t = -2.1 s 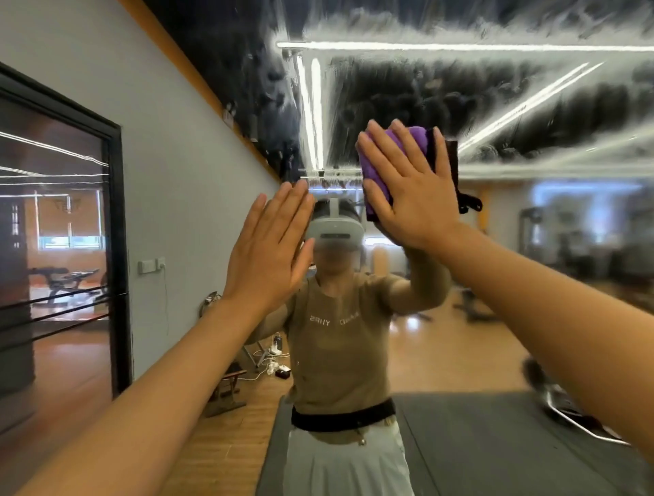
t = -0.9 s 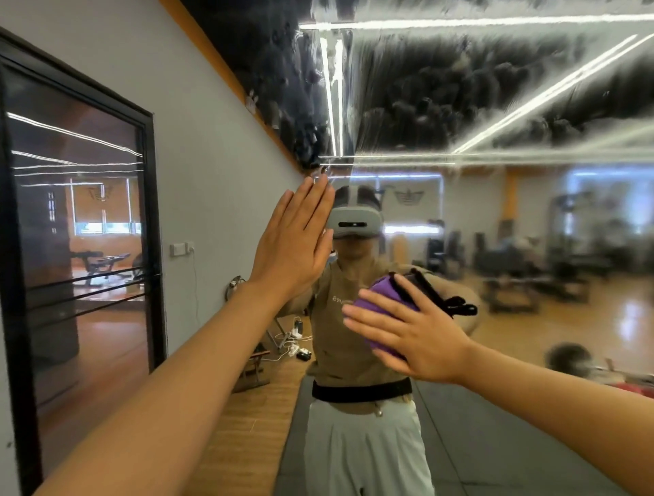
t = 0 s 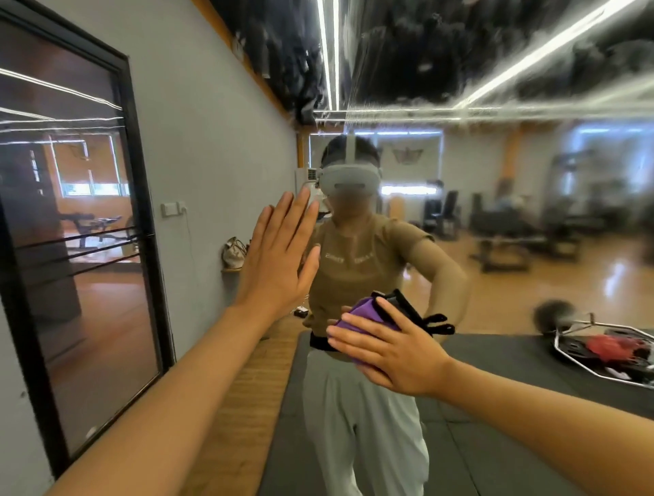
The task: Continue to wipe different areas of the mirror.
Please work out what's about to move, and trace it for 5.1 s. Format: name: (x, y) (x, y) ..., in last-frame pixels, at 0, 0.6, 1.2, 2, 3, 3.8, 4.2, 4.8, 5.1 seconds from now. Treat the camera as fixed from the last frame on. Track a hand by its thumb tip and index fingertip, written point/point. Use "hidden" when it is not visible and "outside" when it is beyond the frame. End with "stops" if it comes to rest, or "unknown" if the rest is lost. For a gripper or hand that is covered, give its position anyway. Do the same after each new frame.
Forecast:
purple cleaning cloth with black trim: (380, 327) (406, 225) (444, 213) (480, 256) (540, 169) (555, 248) (579, 217) (611, 183) (609, 212)
left hand: (316, 242)/(309, 194) (315, 252)/(308, 207) (342, 253)/(305, 208) (364, 245)/(314, 205) (376, 228)/(311, 205) (376, 231)/(339, 199) (374, 231)/(338, 199) (370, 235)/(355, 197) (373, 234)/(356, 197)
right hand: (358, 358)/(331, 329) (365, 236)/(367, 191) (410, 232)/(398, 187) (434, 262)/(448, 216) (492, 169)/(516, 119) (504, 250)/(519, 206) (531, 222)/(553, 176) (559, 185)/(579, 134) (561, 215)/(586, 168)

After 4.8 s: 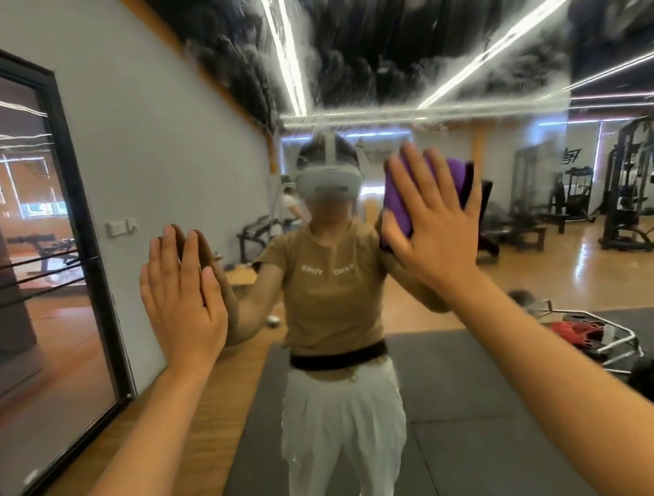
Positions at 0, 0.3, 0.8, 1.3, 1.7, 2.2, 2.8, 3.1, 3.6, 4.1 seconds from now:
purple cleaning cloth with black trim: (431, 202) (435, 231) (451, 242) (480, 291) (492, 265) (510, 240) (522, 168) (513, 277) (514, 238) (506, 341)
left hand: (201, 269)/(179, 230) (203, 268)/(180, 230) (227, 260)/(181, 230) (231, 257)/(181, 231) (232, 257)/(182, 232) (234, 260)/(180, 231) (234, 259)/(181, 230) (234, 259)/(180, 231) (268, 271)/(225, 232) (300, 304)/(267, 266)
right hand: (386, 206)/(397, 153) (395, 236)/(411, 187) (407, 245)/(416, 195) (436, 295)/(451, 247) (446, 267)/(465, 216) (469, 243)/(495, 191) (479, 172)/(501, 113) (470, 283)/(489, 234) (471, 241)/(489, 191) (461, 347)/(477, 302)

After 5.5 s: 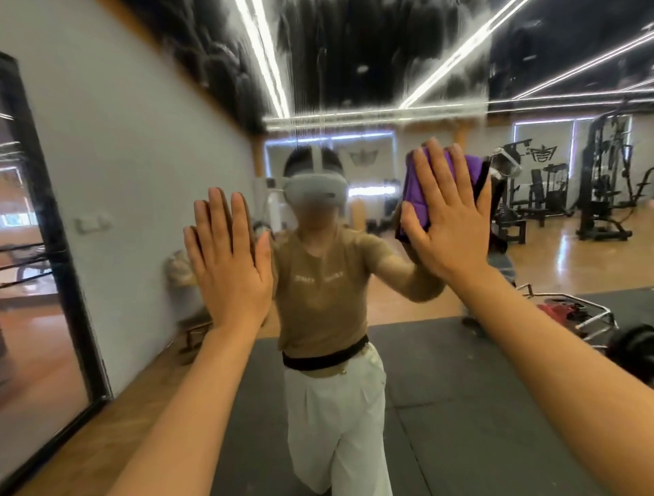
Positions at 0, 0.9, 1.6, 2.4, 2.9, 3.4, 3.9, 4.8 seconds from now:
purple cleaning cloth with black trim: (446, 198) (453, 233) (454, 221) (433, 239) (408, 304) (386, 366) (359, 260) (307, 252)
left hand: (260, 230)/(226, 192) (265, 255)/(235, 212) (273, 284)/(244, 242) (274, 288)/(249, 246) (273, 291)/(246, 247) (267, 301)/(248, 252) (218, 329)/(189, 280) (207, 337)/(182, 290)
right hand: (407, 203)/(424, 149) (416, 233)/(435, 184) (415, 227)/(428, 175) (393, 241)/(402, 190) (378, 316)/(368, 274) (351, 368)/(351, 327) (325, 258)/(325, 213) (266, 256)/(266, 204)

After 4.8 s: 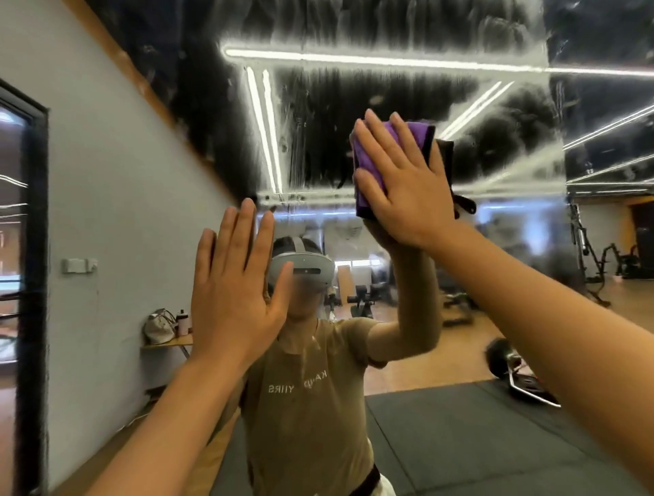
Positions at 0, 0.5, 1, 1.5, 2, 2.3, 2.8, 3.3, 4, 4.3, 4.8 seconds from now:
purple cleaning cloth with black trim: (400, 171) (381, 256) (338, 318) (316, 161) (281, 293) (241, 158) (231, 300) (246, 280) (273, 248) (280, 429) (316, 245)
left hand: (287, 260)/(263, 206) (266, 262)/(260, 209) (217, 266)/(211, 211) (184, 264)/(161, 208) (169, 263)/(156, 211) (152, 266)/(136, 213) (140, 273)/(134, 219) (142, 273)/(134, 217) (160, 337)/(136, 284) (161, 343)/(138, 291) (192, 340)/(134, 291)
right hand: (359, 171)/(359, 125) (351, 280)/(323, 240) (302, 356)/(269, 310) (274, 170)/(265, 123) (268, 334)/(221, 310) (198, 163)/(183, 122) (209, 331)/(166, 309) (210, 309)/(185, 267) (225, 269)/(212, 217) (258, 477)/(216, 442) (274, 257)/(267, 206)

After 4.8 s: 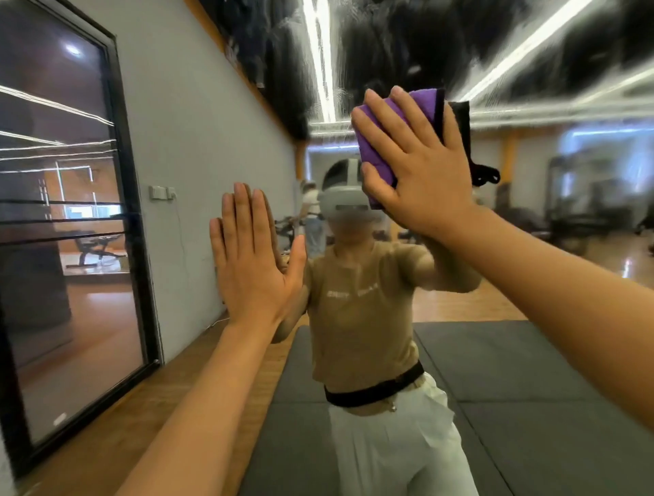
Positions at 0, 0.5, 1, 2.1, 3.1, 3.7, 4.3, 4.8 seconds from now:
purple cleaning cloth with black trim: (411, 145) (401, 291) (434, 294) (495, 307) (598, 192) (582, 291) (635, 320) outside
left hand: (296, 232)/(247, 187) (296, 231)/(247, 188) (312, 226)/(247, 186) (332, 233)/(313, 192) (467, 246)/(414, 208) (486, 248)/(408, 204) (461, 245)/(403, 205) (456, 247)/(405, 208)
right hand: (368, 157)/(363, 104) (382, 320)/(346, 290) (396, 313)/(381, 270) (467, 335)/(438, 299) (558, 212)/(541, 161) (555, 322)/(535, 277) (583, 327)/(596, 276) (631, 212)/(653, 151)

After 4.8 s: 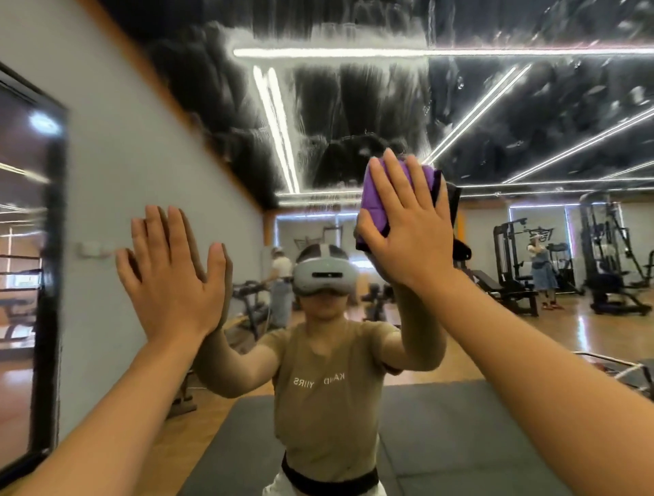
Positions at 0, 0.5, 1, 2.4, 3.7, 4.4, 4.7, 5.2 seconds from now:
purple cleaning cloth with black trim: (405, 208) (421, 337) (417, 315) (419, 304) (399, 466) (364, 350) outside (334, 341)
left hand: (212, 243)/(163, 206) (212, 244)/(163, 206) (211, 245)/(163, 207) (214, 330)/(185, 281) (209, 357)/(183, 308) (208, 360)/(180, 309) (209, 359)/(181, 310) (207, 366)/(184, 313)
right hand: (365, 210)/(378, 160) (376, 345)/(382, 289) (375, 319)/(391, 266) (375, 306)/(378, 257) (357, 485)/(358, 420) (324, 356)/(340, 304) outside/(323, 451) (292, 346)/(304, 294)

